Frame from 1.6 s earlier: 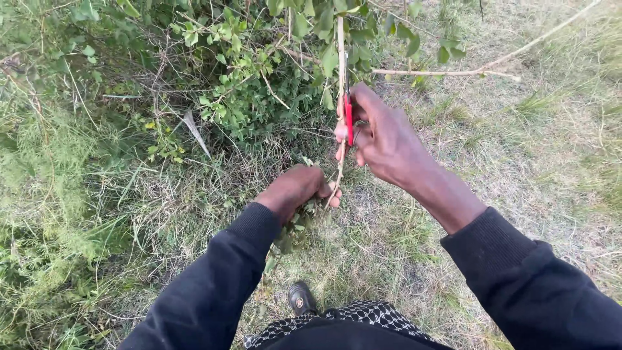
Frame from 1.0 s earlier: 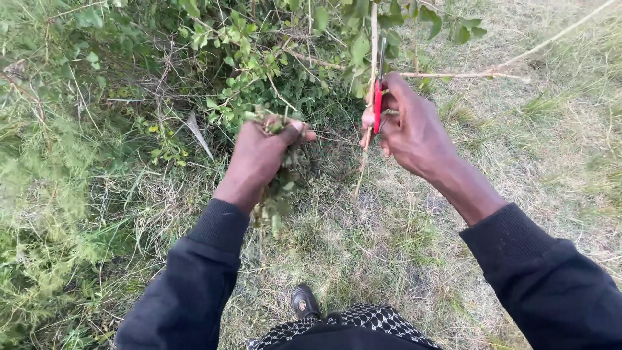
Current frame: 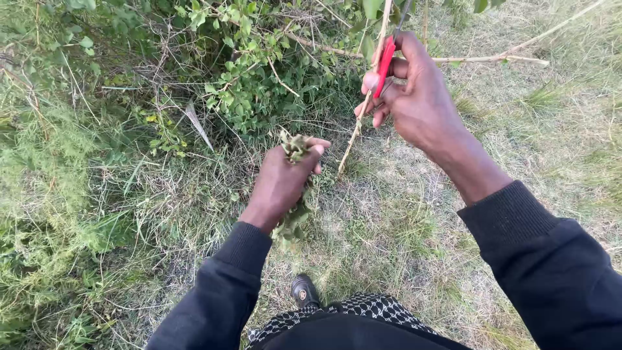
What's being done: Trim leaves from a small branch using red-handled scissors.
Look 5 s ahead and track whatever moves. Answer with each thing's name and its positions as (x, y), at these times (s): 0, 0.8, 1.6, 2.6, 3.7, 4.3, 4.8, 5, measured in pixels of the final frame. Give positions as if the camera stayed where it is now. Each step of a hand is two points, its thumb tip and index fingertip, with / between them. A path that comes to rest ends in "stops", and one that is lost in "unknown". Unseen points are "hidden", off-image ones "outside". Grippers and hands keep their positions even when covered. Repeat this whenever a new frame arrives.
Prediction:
red-handled scissors: (387, 56) (388, 22) (398, 39) (325, 138) (322, 111) (310, 104) (402, 25) outside
bunch of leafy sprigs: (295, 185) (312, 189) (309, 178) (294, 171) (244, 188) (293, 146) (306, 144) (307, 142)
slender bush branch with bare tip: (379, 49) (371, 52) (364, 56) (384, 48) (392, 31) (381, 16) (358, 41) (361, 42)
left hand: (316, 150)/(326, 150) (345, 149)/(354, 160) (334, 148)/(330, 159) (325, 162)/(317, 171) (252, 158)/(257, 153) (315, 126)/(300, 130) (322, 143)/(316, 133) (325, 138)/(319, 131)
right hand: (368, 78)/(376, 50) (368, 49)/(376, 16) (385, 56)/(396, 32) (348, 137)/(333, 127) (344, 101)/(340, 101) (339, 94)/(321, 90) outside outside

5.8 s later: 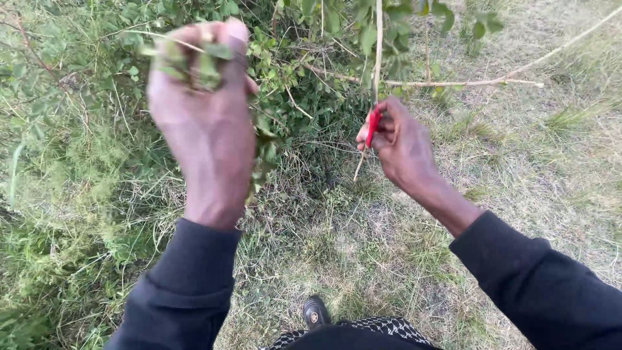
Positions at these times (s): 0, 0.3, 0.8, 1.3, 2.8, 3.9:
red-handled scissors: (373, 121) (364, 128) (366, 128) (400, 64) (281, 126) (296, 89)
bunch of leafy sprigs: (219, 83) (96, 46) (116, 36) (254, 183) (312, 220) (283, 181)
slender bush branch with bare tip: (378, 63) (367, 69) (367, 71) (388, 60) hidden hidden
slender bush branch with small leaves: hidden hidden hidden (222, 71) (276, 145) (287, 119)
left hand: (232, 37)/(219, 35) (132, 24)/(138, 23) (38, 52)/(74, 43) (186, 154)/(193, 146) (264, 185)/(268, 169) (298, 176)/(288, 160)
right hand: (368, 130)/(373, 118) (372, 138)/(366, 128) (372, 136)/(366, 127) (379, 95)/(383, 82) (275, 150)/(280, 126) (294, 108)/(295, 81)

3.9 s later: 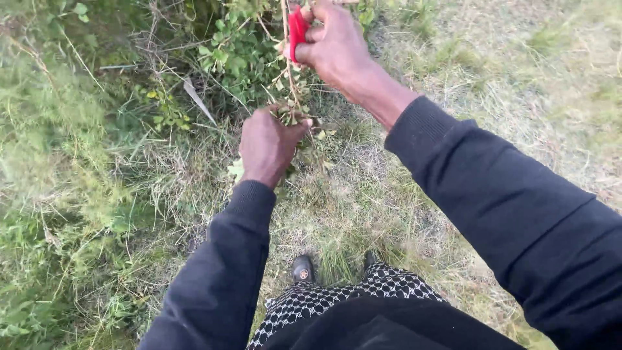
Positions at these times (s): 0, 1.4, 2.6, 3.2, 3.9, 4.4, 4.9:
red-handled scissors: (296, 27) (321, 178) (318, 177) (338, 180) (292, 158) (278, 165) (273, 156)
bunch of leafy sprigs: (290, 131) (298, 179) (299, 178) (271, 183) (269, 184) (251, 186) (251, 176)
slender bush branch with small leaves: (289, 63) (310, 85) (307, 76) (280, 77) (277, 77) (262, 70) (263, 69)
left hand: (305, 123)/(292, 109) (323, 146)/(318, 146) (321, 142)/(317, 142) (288, 146)/(283, 143) (287, 143)/(292, 135) (274, 135)/(278, 149) (272, 134)/(273, 133)
right hand: (296, 49)/(294, 18) (331, 176)/(309, 181) (313, 185)/(305, 186) (315, 194)/(331, 175) (300, 172)/(303, 151) (284, 145)/(284, 135) (274, 132)/(281, 129)

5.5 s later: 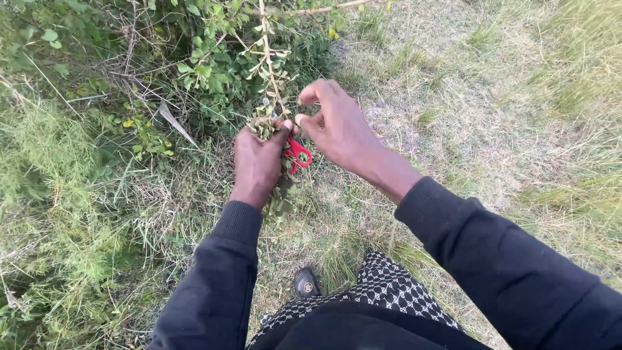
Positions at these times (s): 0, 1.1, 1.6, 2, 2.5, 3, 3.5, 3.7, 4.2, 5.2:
red-handled scissors: (295, 150) (296, 159) (302, 160) (296, 151) (303, 150) (310, 148) (316, 152) (313, 156) (300, 150) (291, 151)
bunch of leafy sprigs: (277, 170) (277, 130) (279, 133) (280, 174) (288, 175) (297, 176) (298, 175) (299, 183) (281, 181) (273, 166)
slender bush branch with small leaves: (268, 58) (282, 58) (281, 53) (273, 61) (279, 60) (278, 56) (300, 57) (286, 61) (277, 57) (275, 60)
left hand: (288, 126)/(293, 131) (294, 128)/(282, 128) (285, 135)/(286, 137) (287, 123)/(292, 127) (294, 122)/(295, 122) (298, 124)/(298, 123) (309, 121)/(314, 126) (303, 126)/(309, 130) (290, 117)/(298, 122) (287, 122)/(291, 130)
right hand: (302, 118)/(303, 101) (296, 112)/(307, 112) (291, 111)/(303, 120) (300, 99)/(307, 84) (300, 92)/(298, 98) (291, 82)/(294, 81) (308, 73)/(307, 70) (304, 77)/(305, 81) (289, 85)/(269, 80) (277, 81)/(296, 82)

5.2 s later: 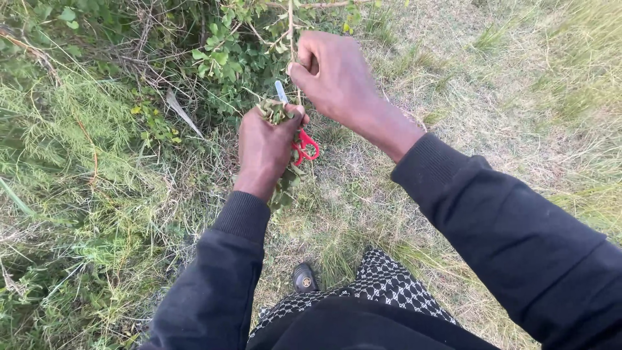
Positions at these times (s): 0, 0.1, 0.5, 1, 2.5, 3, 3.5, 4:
red-handled scissors: (302, 142) (309, 142) (301, 143) (316, 146) (310, 140) (300, 139) (305, 146) (308, 142)
bunch of leafy sprigs: (283, 156) (286, 147) (287, 163) (289, 130) (288, 170) (288, 169) (289, 169) (293, 166)
left hand: (300, 112)/(303, 120) (300, 113)/(297, 124) (293, 112)/(298, 120) (307, 115)/(297, 120) (296, 106)/(305, 107) (288, 109)/(294, 111) (294, 119)/(300, 125) (296, 113)/(301, 121)
right hand: (293, 68)/(312, 71) (291, 68)/(306, 68) (292, 67)/(305, 32) (291, 51)/(299, 60) (294, 42)/(293, 49) (311, 28)/(327, 38) (281, 35)/(306, 36) (293, 30)/(306, 32)

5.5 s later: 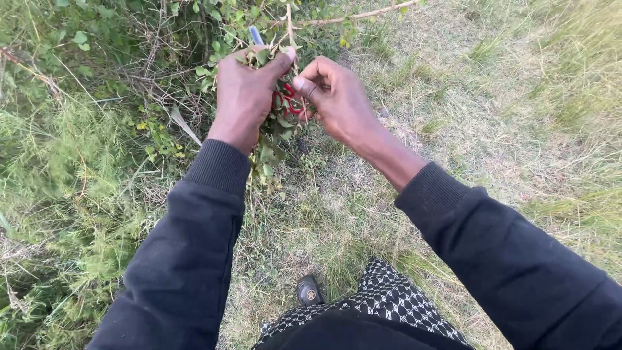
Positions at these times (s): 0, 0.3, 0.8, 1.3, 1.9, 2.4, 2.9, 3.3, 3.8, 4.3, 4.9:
red-handled scissors: (290, 95) (287, 88) (298, 103) (310, 92) (312, 100) (338, 151) (341, 188) (337, 167) (338, 152) (348, 195) (340, 170)
bunch of leafy sprigs: (269, 122) (269, 112) (273, 125) (283, 124) (279, 132) (289, 139) (292, 142) (297, 145) (299, 142) (294, 132) (302, 126)
slender bush branch with small leaves: (292, 44) (289, 42) (299, 49) (295, 35) (301, 38) (304, 60) (307, 75) (310, 73) (312, 75) (309, 72) (314, 69)
left hand: (287, 56)/(289, 62) (289, 50)/(288, 59) (306, 74)/(301, 69) (300, 51)/(305, 56) (305, 61)/(313, 60) (310, 102)/(307, 86) (312, 132)/(307, 119) (316, 136)/(309, 126) (318, 135)/(312, 125) (312, 130)/(308, 119) (318, 126)/(312, 116)
right hand: (295, 83)/(299, 89) (310, 98)/(315, 99) (319, 98)/(328, 102) (346, 85)/(335, 91) (330, 105)/(311, 98) (346, 168)/(335, 157) (344, 195)/(336, 199) (342, 168)/(331, 178) (333, 165)/(337, 167) (349, 210)/(344, 206) (341, 178)/(342, 180)

